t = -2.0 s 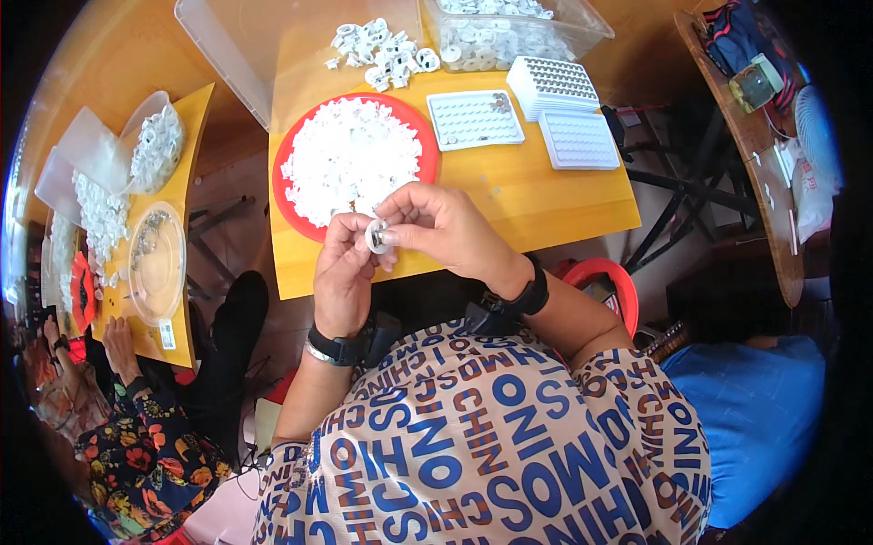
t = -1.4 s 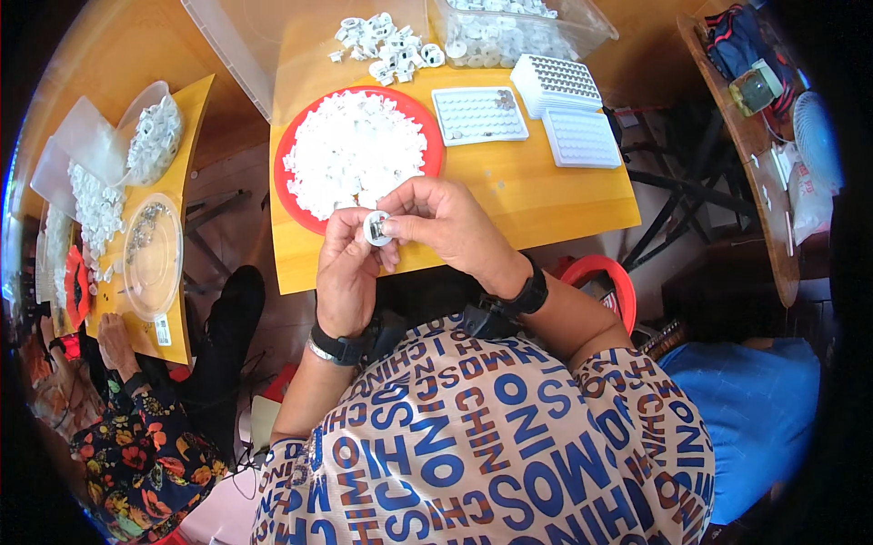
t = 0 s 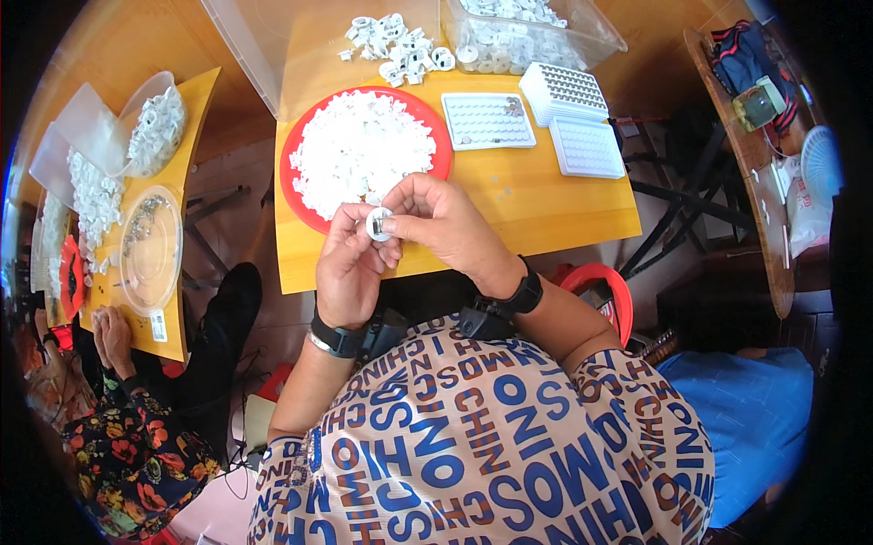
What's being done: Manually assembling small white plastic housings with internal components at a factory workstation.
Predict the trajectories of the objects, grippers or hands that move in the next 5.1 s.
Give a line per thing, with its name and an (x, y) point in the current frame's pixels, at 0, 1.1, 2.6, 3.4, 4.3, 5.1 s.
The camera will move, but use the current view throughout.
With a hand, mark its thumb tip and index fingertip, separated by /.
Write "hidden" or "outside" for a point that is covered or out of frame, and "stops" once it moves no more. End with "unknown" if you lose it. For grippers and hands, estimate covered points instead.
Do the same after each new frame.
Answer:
round white plastic housing: (379, 223) (378, 225) (362, 222) (370, 229) stops
small white plastic cover: hidden hidden hidden (404, 183) (383, 198) (375, 203)
left hand: (363, 225)/(372, 215) (357, 222)/(369, 217) (341, 223)/(356, 212) stops
right hand: (384, 222)/(383, 214) (407, 205)/(402, 200) (403, 135)/(406, 134) (404, 176)/(393, 171) (393, 204)/(376, 186) (388, 208)/(372, 195)

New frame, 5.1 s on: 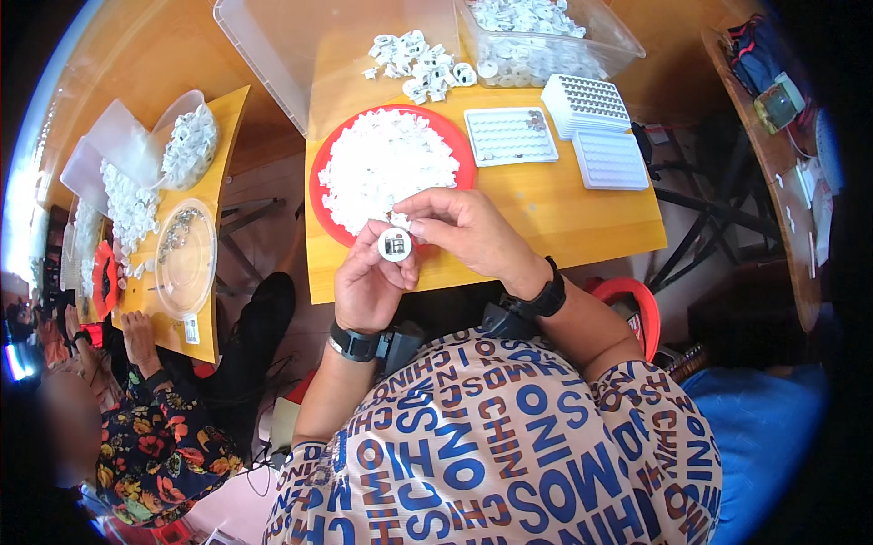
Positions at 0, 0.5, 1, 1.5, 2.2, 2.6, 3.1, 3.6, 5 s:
small white plastic cover: (400, 219) (404, 220) (402, 222) (414, 221) (401, 252) (403, 250) (399, 250) (408, 242) hidden
left hand: (373, 242)/(390, 234) (367, 242)/(384, 240) (371, 243)/(389, 239) (371, 242)/(388, 240) (381, 243)/(395, 236) (383, 242)/(395, 238) (379, 243)/(392, 233) (393, 243)/(404, 229) (387, 253)/(397, 238)
right hand: (412, 225)/(396, 212) (417, 219)/(401, 210) (413, 223)/(399, 217) (423, 216)/(419, 210) (412, 242)/(407, 239) (407, 248)/(410, 237) (407, 250)/(409, 245) (414, 242)/(416, 228) (406, 249)/(411, 249)

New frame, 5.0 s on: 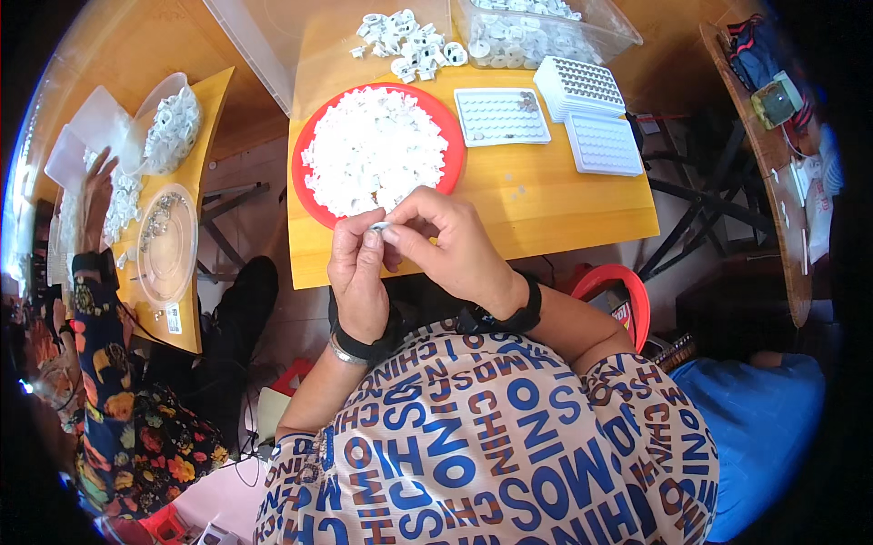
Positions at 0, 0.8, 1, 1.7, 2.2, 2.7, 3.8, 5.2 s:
round white plastic housing: (382, 228) (390, 226) (389, 226) (390, 222) (396, 227) (390, 223) hidden (422, 204)
left hand: (371, 234)/(382, 219) (371, 231)/(387, 215) (377, 232)/(389, 213) (385, 232)/(389, 207) (392, 236)/(398, 209) (382, 241)/(389, 208) (418, 240)/(405, 189) (457, 246)/(431, 184)
right hand: (391, 230)/(397, 230) (397, 227)/(402, 227) (401, 224)/(401, 223) (398, 221)/(405, 216) (400, 215)/(404, 218) (396, 219)/(398, 220) (420, 202)/(406, 196) (454, 200)/(439, 186)

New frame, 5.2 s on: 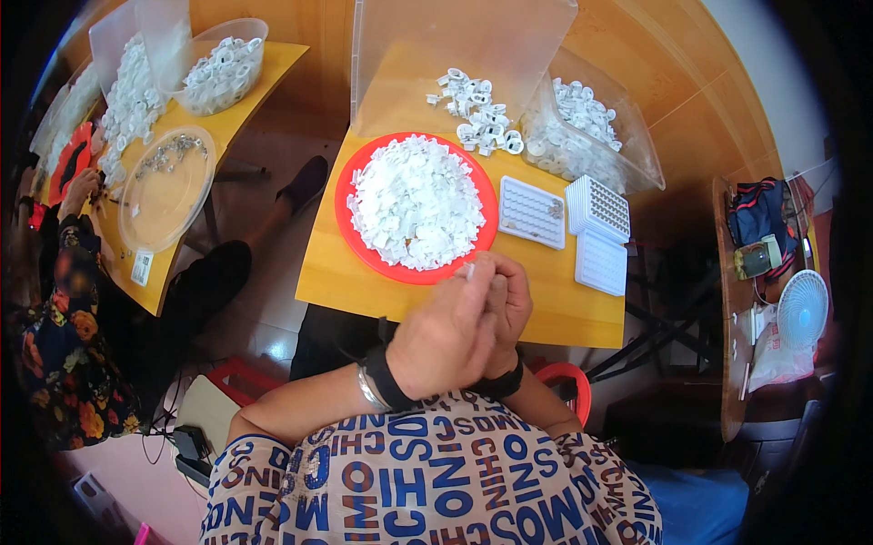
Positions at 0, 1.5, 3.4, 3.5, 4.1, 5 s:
round white plastic housing: (465, 271) hidden (431, 290) (435, 291) (430, 279) (434, 280)
left hand: (485, 317)/(488, 259) (447, 312)/(457, 268) (436, 297)/(440, 287) (435, 295)/(440, 286) (425, 285)/(435, 262) (426, 285)/(432, 271)

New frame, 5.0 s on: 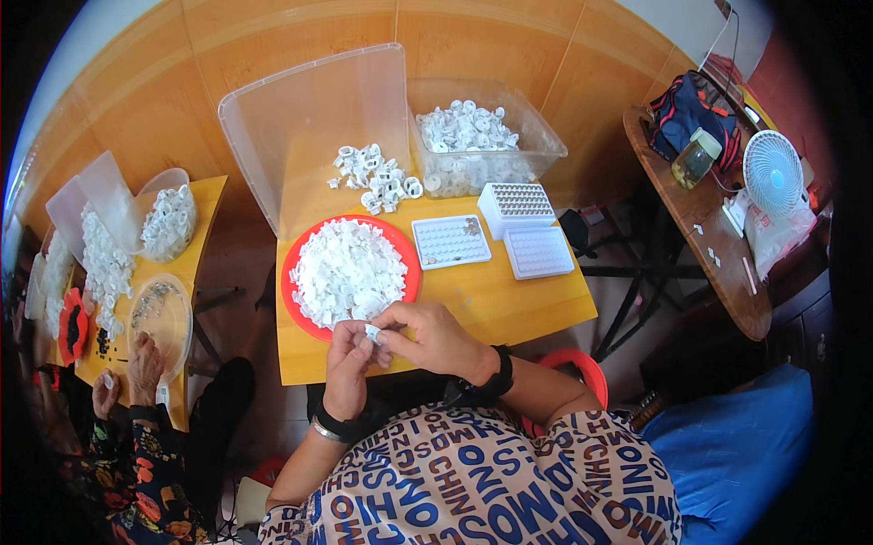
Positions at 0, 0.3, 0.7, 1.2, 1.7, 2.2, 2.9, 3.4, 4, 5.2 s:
round white plastic housing: (412, 187) (412, 187) (412, 187) (412, 187) (400, 210) (385, 240) (370, 321) (364, 320) (348, 325) (357, 330)
left hand: (368, 340)/(372, 327) (352, 332)/(366, 329) (341, 327)/(354, 320) (345, 332)/(358, 325) (344, 335)/(356, 330) (345, 320)/(356, 305) (346, 309)/(367, 300) (343, 315)/(360, 306) (330, 324)/(344, 317) (340, 329)/(351, 324)
right hand: (385, 338)/(381, 327) (384, 345)/(379, 341) (417, 270)/(416, 268) (477, 135)/(476, 132) (383, 208)/(393, 200) (389, 257)/(388, 228) (379, 331)/(363, 304) (373, 327)/(356, 307) (453, 247)/(451, 245) (372, 327)/(368, 319)

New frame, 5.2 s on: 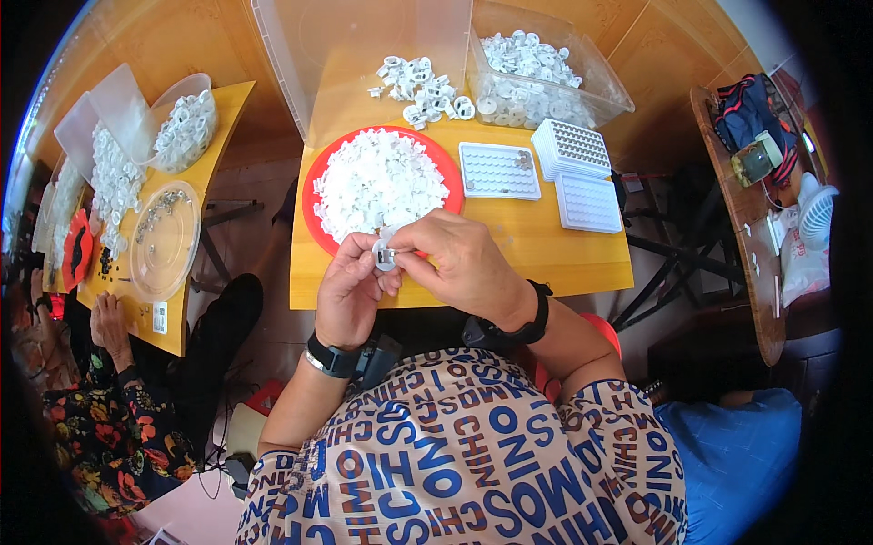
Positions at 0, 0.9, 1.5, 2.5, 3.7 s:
left hand: (366, 252)/(379, 247) (377, 258)/(391, 261) (379, 260)/(392, 260) (357, 255)/(376, 255) (377, 264)/(385, 263)
right hand: (404, 253)/(402, 244) (410, 269)/(410, 264) (415, 263)/(418, 256) (508, 190)/(506, 183) (408, 266)/(407, 265)

